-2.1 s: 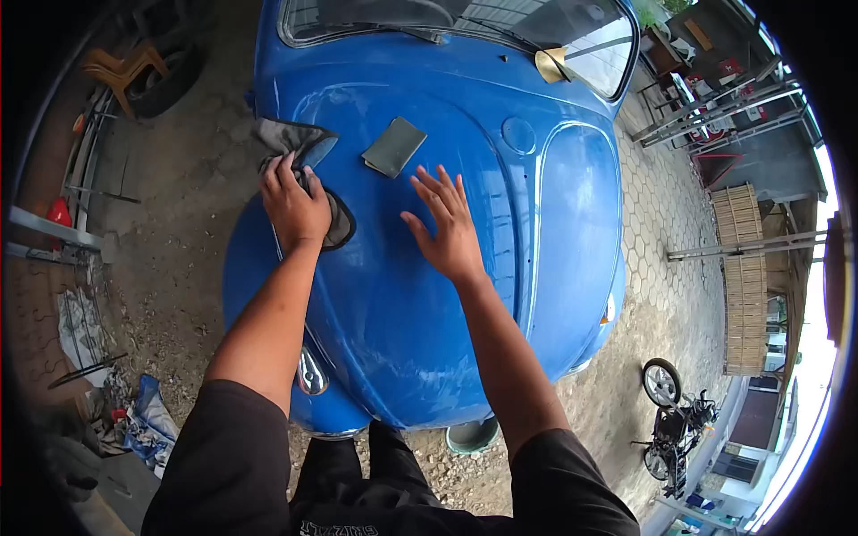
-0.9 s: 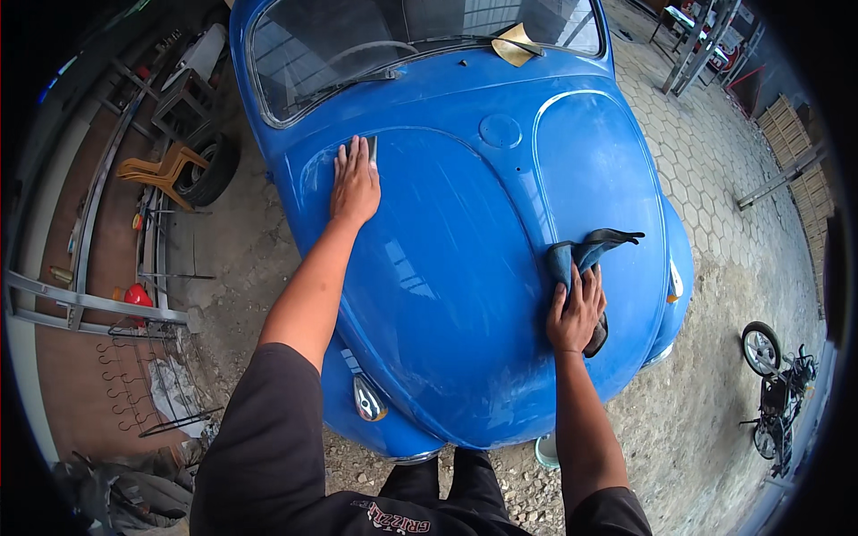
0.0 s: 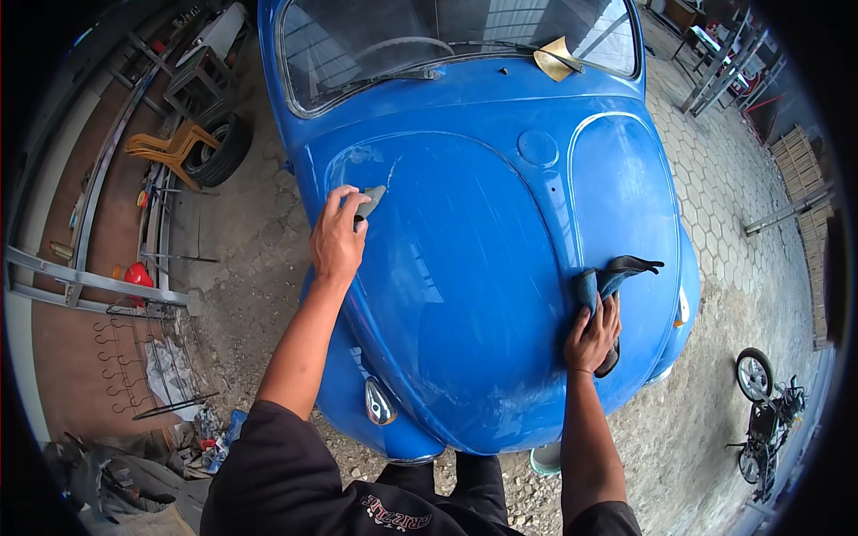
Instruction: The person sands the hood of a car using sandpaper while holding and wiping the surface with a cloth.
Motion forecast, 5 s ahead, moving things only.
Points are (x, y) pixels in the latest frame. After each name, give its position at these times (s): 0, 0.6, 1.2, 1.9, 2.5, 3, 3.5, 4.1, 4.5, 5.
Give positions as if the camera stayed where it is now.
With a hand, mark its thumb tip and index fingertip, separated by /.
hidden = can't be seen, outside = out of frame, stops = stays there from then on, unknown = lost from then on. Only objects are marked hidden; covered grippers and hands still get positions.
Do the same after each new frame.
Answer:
blue and gray cloth: (603, 291) (605, 294) (606, 294) (609, 294) (606, 294) (602, 292) (606, 318) stops
gray folded sandpaper: (367, 201) (407, 227) (397, 234) (385, 278) (390, 218) (491, 283) (500, 295) (480, 196) (483, 190) (479, 172)
left hand: (359, 220)/(358, 192) (424, 248)/(410, 209) (411, 255)/(412, 218) (397, 283)/(389, 248) (400, 226)/(392, 193) (490, 301)/(504, 267) (500, 314)/(512, 278) (499, 238)/(501, 201) (497, 210)/(499, 176) (493, 191)/(495, 157)
right hand: (587, 309)/(597, 292) (591, 311)/(602, 294) (593, 311)/(603, 294) (597, 313)/(610, 297) (593, 313)/(603, 296) (584, 308)/(594, 289) (585, 341)/(592, 317) stops

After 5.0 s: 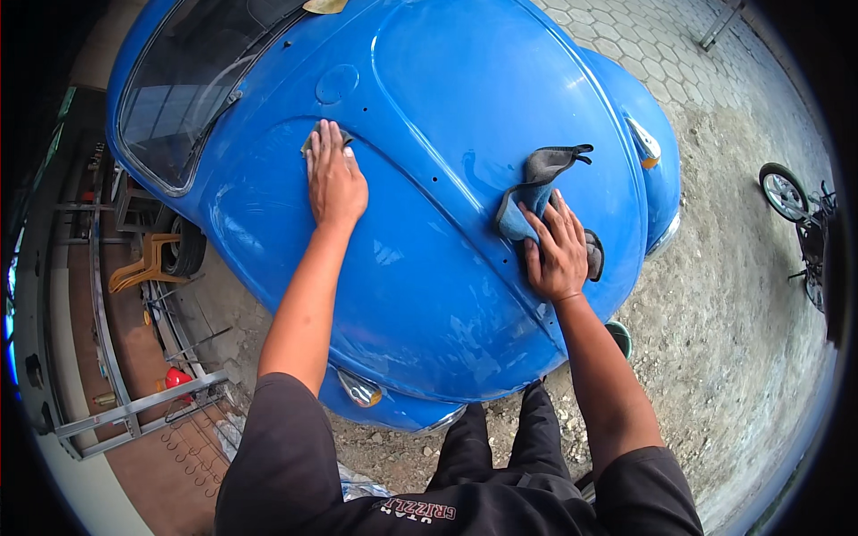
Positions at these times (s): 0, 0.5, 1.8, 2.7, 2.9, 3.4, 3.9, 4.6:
gray folded sandpaper: (326, 141) (397, 181) (415, 252) (470, 291) (482, 321) (508, 356) (465, 355) (446, 369)
left hand: (345, 148)/(332, 119) (421, 201)/(409, 161) (440, 278)/(428, 240) (492, 315)/(486, 277) (488, 344)/(495, 309) (506, 379)/(521, 350) (483, 369)/(474, 339) (468, 373)/(441, 352)
right hand: (532, 241)/(523, 208) (537, 242)/(529, 208) (532, 232)/(527, 201) (532, 230)/(528, 201) (530, 229)/(526, 199) (532, 225)/(528, 197) (532, 221)/(528, 194) (543, 219)/(541, 193)

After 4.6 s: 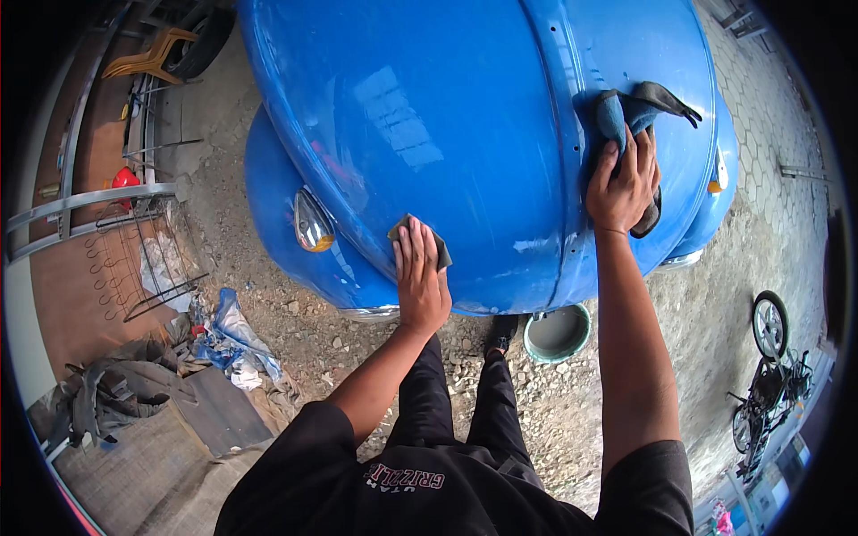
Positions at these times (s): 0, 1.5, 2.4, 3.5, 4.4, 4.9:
blue and gray cloth: (630, 127) (651, 131) (653, 135) (643, 129) (629, 121) (636, 128)
gray folded sandpaper: (420, 243) (422, 261) (367, 169) (410, 203) (434, 259) (424, 139)
left hand: (442, 260)/(424, 220) (445, 277)/(420, 244) (398, 184)/(367, 152) (438, 220)/(412, 177) (446, 284)/(447, 245) (450, 170)/(437, 120)
right hand: (612, 143)/(622, 120) (631, 149)/(646, 134) (635, 147)/(651, 134) (624, 143)/(635, 122) (606, 139)/(617, 117) (614, 150)/(624, 123)

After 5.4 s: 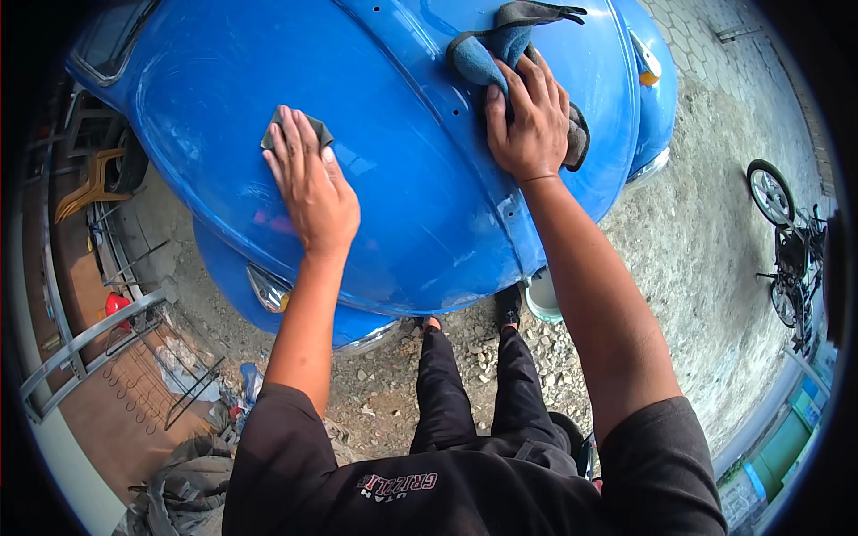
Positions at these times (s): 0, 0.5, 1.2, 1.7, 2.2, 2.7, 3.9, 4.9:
blue and gray cloth: (507, 56) (505, 55) (502, 62) (532, 98) (532, 98) (532, 98) (532, 98) (484, 88)
gray folded sandpaper: (296, 135) (293, 98) (452, 202) (399, 266) (447, 289) (526, 322) (474, 201) (493, 195)
left hand: (336, 154)/(313, 111) (319, 111)/(299, 69) (454, 237)/(471, 190) (359, 263)/(384, 235) (382, 309)/(377, 280) (296, 376)/(296, 370) (416, 246)/(453, 232) (450, 74)/(500, 99)
right hand: (493, 90)/(491, 57) (492, 88)/(494, 57) (488, 92)/(490, 57) (551, 215)/(565, 186) (454, 285)/(464, 281) (528, 316)/(536, 313) (444, 203)/(491, 190) (464, 188)/(504, 193)

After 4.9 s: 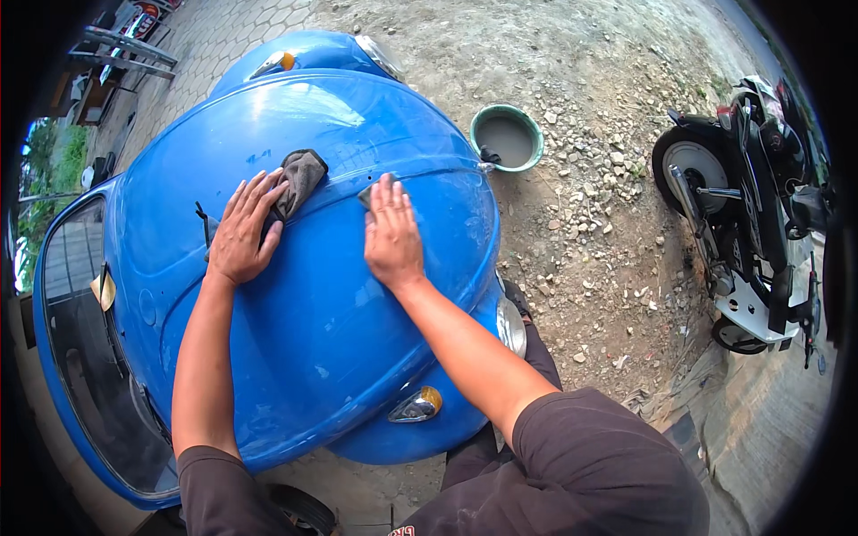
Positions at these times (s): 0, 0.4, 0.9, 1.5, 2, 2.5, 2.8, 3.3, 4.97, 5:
gray folded sandpaper: (378, 194) (454, 184) (449, 188) (464, 176) (454, 199) (447, 227) (484, 202) (478, 216) (423, 191) (401, 201)
right hand: (367, 218)/(379, 185) (445, 191)/(458, 175) (438, 195)/(452, 179) (458, 181)/(468, 175) (445, 206)/(458, 190) (438, 246)/(449, 218) (479, 206)/(486, 198) (474, 220)/(482, 209) (407, 213)/(424, 185) (386, 225)/(403, 190)

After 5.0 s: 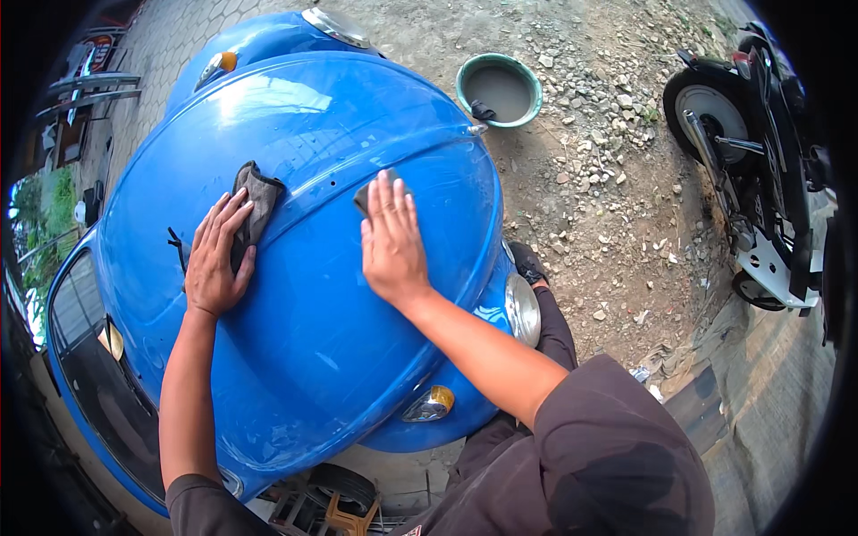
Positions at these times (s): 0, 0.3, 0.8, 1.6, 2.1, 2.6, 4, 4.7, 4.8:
blue and gray cloth: (248, 208) (249, 203) (248, 205) (247, 204) (248, 199) (250, 198) (233, 421) (235, 423) hidden
gray folded sandpaper: (375, 194) (415, 172) (338, 235) (415, 207) (448, 175) (455, 227) (373, 228) (453, 228) (453, 227)
left hand: (244, 247)/(250, 202) (242, 241)/(248, 197) (243, 244)/(247, 200) (240, 245)/(245, 200) (239, 238)/(243, 192) (241, 226)/(247, 190) (255, 424)/(231, 421) (258, 426)/(233, 423) unknown
right hand: (364, 225)/(376, 181) (403, 190)/(422, 160) (342, 264)/(333, 217) (413, 237)/(416, 196) (441, 188)/(451, 160) (444, 245)/(456, 208) (374, 262)/(364, 220) (481, 214)/(469, 203) (472, 213)/(463, 203)

